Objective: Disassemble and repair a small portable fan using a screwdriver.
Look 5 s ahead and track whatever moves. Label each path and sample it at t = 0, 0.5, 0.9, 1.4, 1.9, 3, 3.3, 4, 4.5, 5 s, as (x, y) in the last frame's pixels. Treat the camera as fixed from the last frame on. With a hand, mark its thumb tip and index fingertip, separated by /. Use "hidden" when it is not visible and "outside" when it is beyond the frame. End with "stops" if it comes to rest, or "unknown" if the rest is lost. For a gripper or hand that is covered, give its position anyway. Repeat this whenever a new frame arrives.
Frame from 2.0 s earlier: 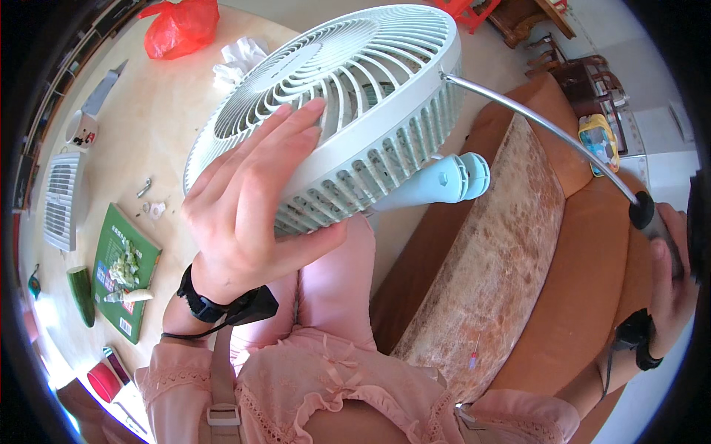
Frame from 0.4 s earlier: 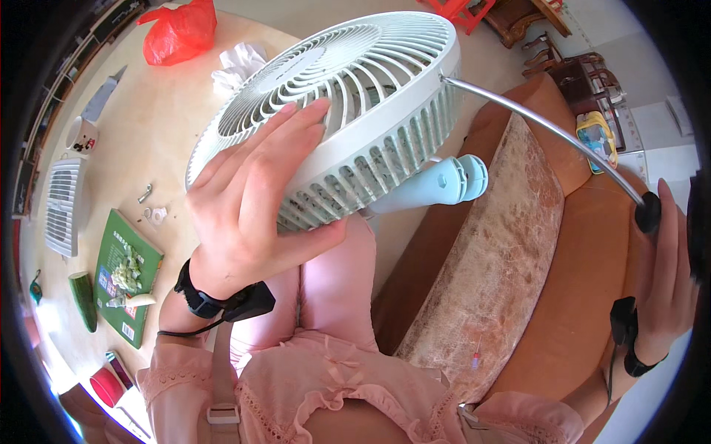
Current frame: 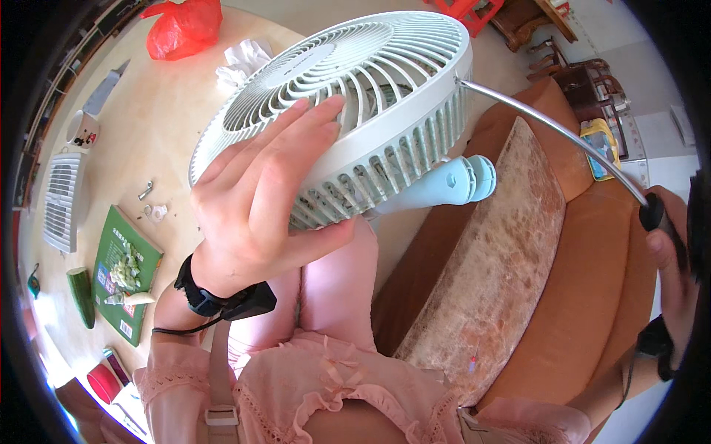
pale mint electric fan: (339, 129) (356, 134) (396, 135) (382, 130) (397, 111) (376, 122) (376, 122) (383, 129) (388, 140) (381, 144)
long black-handled screwdriver: (611, 169) (604, 166) (506, 359) (485, 364) hidden hidden hidden hidden hidden hidden
small screwdriver with red and purple handle: (473, 359) (473, 359) (473, 359) (471, 354) (542, 175) (523, 188) (537, 165) (485, 80) (506, 90) (511, 85)
left hand: (330, 197)/(325, 121) (332, 197)/(316, 120) (357, 187)/(348, 102) (350, 173)/(338, 87) (341, 215)/(274, 115) (373, 362)/(315, 356) (408, 269)/(354, 251) (399, 149)/(371, 152) (408, 148)/(381, 151) (408, 146)/(380, 153)
right hand: (655, 231)/(660, 195) (620, 210)/(606, 196) (497, 368)/(502, 369) (468, 362)/(476, 361) (552, 205)/(552, 191) (587, 217)/(572, 188) (597, 185)/(590, 146) (560, 108)/(565, 84) (578, 123)/(578, 96) (580, 119)/(583, 94)

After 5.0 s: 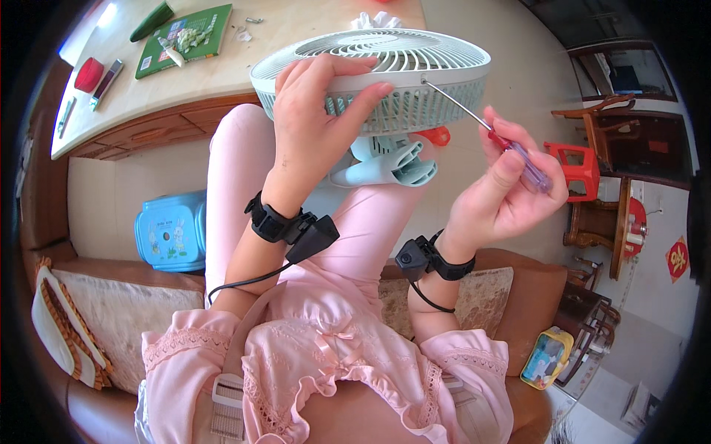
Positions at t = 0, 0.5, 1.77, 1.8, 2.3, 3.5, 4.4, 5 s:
pale mint electric fan: (375, 89) (372, 88) (367, 82) (369, 79) (363, 77) stops
small screwdriver with red and purple handle: (492, 132) (486, 129) (482, 139) (486, 125) (489, 130) (514, 114) (516, 112) (504, 131)
left hand: (382, 88)/(363, 73) (391, 98)/(372, 67) (371, 123)/(406, 67) (372, 122)/(407, 66) (368, 117)/(400, 65) (371, 117)/(399, 64) (368, 111)/(395, 63) (375, 117)/(400, 65)
right hand: (516, 151)/(537, 147) (510, 148)/(572, 139) (507, 189)/(554, 169) (491, 196)/(539, 172) (500, 168)/(568, 181) (610, 137)/(602, 104) (586, 157)/(609, 122) (565, 169)/(605, 155)

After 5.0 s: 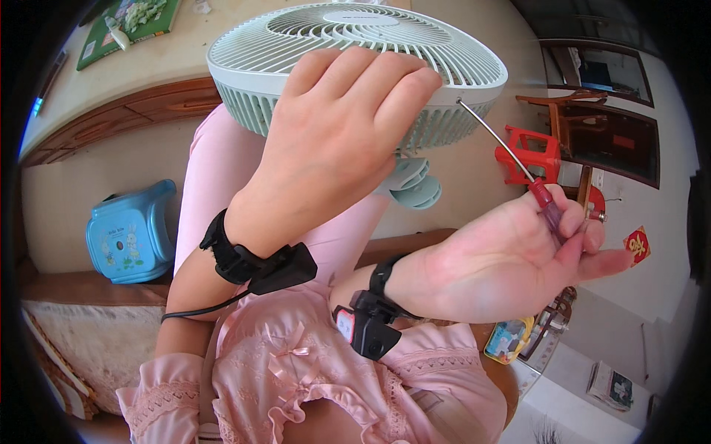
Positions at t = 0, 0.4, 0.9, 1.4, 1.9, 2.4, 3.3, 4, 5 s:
pale mint electric fan: (360, 80) (357, 79) (348, 73) (360, 76) (369, 75) (363, 63) (365, 82) (354, 72) (363, 69)
small screwdriver with red and purple handle: (534, 184) (517, 204) (523, 191) (542, 175) (540, 197) (535, 230) (541, 200) (531, 211) (530, 198)
left hand: (377, 131)/(429, 78) (375, 134)/(423, 83) (362, 131)/(411, 77) (372, 117)/(420, 61) (381, 129)/(418, 80) (407, 107)/(417, 81) (378, 134)/(422, 87) (377, 121)/(404, 76) (376, 126)/(417, 81)
right hand: (589, 249)/(622, 238) (600, 276)/(540, 286) (614, 254)/(552, 272) (604, 272)/(614, 233) (614, 254)/(632, 234) (622, 275)/(564, 286) (622, 273)/(632, 246) (627, 278)/(567, 281) (611, 304)/(624, 322)

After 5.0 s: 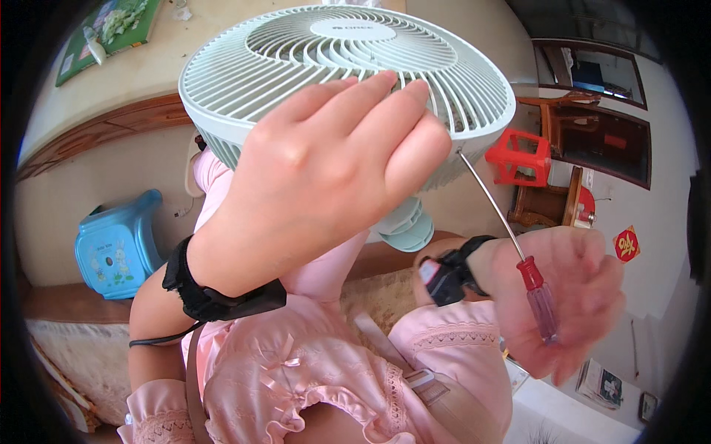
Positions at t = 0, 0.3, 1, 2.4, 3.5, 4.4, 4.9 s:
pale mint electric fan: (348, 100) (337, 98) (338, 96) (349, 97) (371, 111) (367, 114) (356, 104)
small screwdriver with red and purple handle: (524, 261) (508, 274) (518, 262) (512, 267) (511, 257) (522, 232) (520, 251)
left hand: (363, 165)/(411, 118) (372, 153)/(405, 123) (378, 154)/(404, 124) (384, 165)/(413, 124) (359, 167)/(412, 123) (364, 175)/(417, 127) (357, 175)/(401, 125)
right hand: (587, 372)/(594, 395) (533, 418)/(511, 400) (582, 362)/(529, 348) (575, 390)/(520, 352) (594, 340)/(536, 348) (592, 309)/(596, 296) (602, 295)/(544, 323)

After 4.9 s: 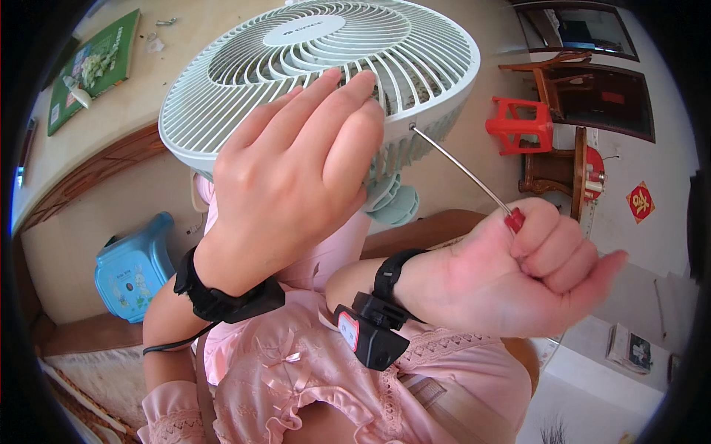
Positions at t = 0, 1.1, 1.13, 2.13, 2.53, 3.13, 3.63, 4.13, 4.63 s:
pale mint electric fan: (320, 98) (312, 122) (310, 123) (320, 92) (323, 101) (330, 104) (338, 111) (336, 108) (329, 106)
small screwdriver with red and purple handle: (511, 214) (524, 208) (522, 208) (516, 211) (511, 216) (508, 212) (503, 253) (505, 250) (526, 239)
left hand: (337, 164)/(363, 109) (342, 174)/(372, 113) (342, 176)/(372, 111) (179, 88)/(225, 74) (179, 104)/(203, 81) (187, 99)/(214, 87) (193, 113)/(214, 109) (187, 120)/(212, 111) (186, 118)/(207, 111)
right hand: (608, 253)/(547, 289) (641, 315)/(655, 313) (640, 310)/(649, 312) (641, 271)/(629, 255) (635, 279)/(620, 305) (619, 269)/(587, 302) (599, 331)/(524, 326) (582, 328)/(528, 321) (593, 326)/(568, 328)

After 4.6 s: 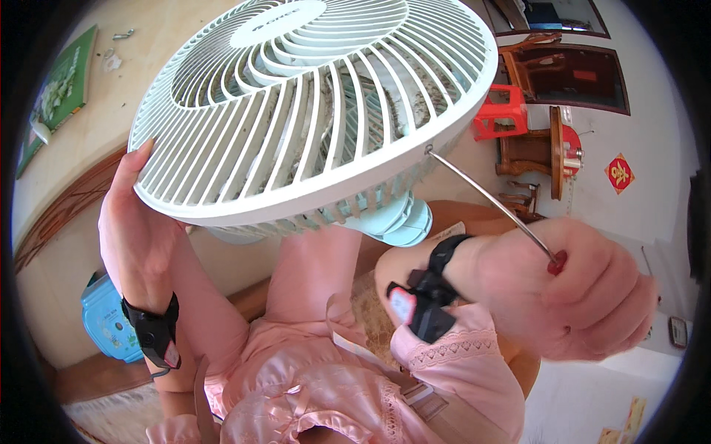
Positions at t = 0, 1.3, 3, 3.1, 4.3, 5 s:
pale mint electric fan: (311, 113) (314, 124) (310, 137) (310, 135) (307, 118) (310, 115)
small screwdriver with red and purple handle: (554, 260) (560, 259) (551, 275) (550, 272) (525, 264) (566, 229)
left hand: (148, 145)/(172, 132) (148, 155)/(175, 136) (136, 164)/(164, 146) (134, 165)/(162, 146) (144, 161)/(172, 142) (140, 159)/(164, 146)
right hand: (621, 343)/(595, 342) (622, 331)/(637, 340) (609, 332)/(610, 337) (604, 334)/(614, 333) (618, 344)/(558, 345) (652, 314)/(600, 320)

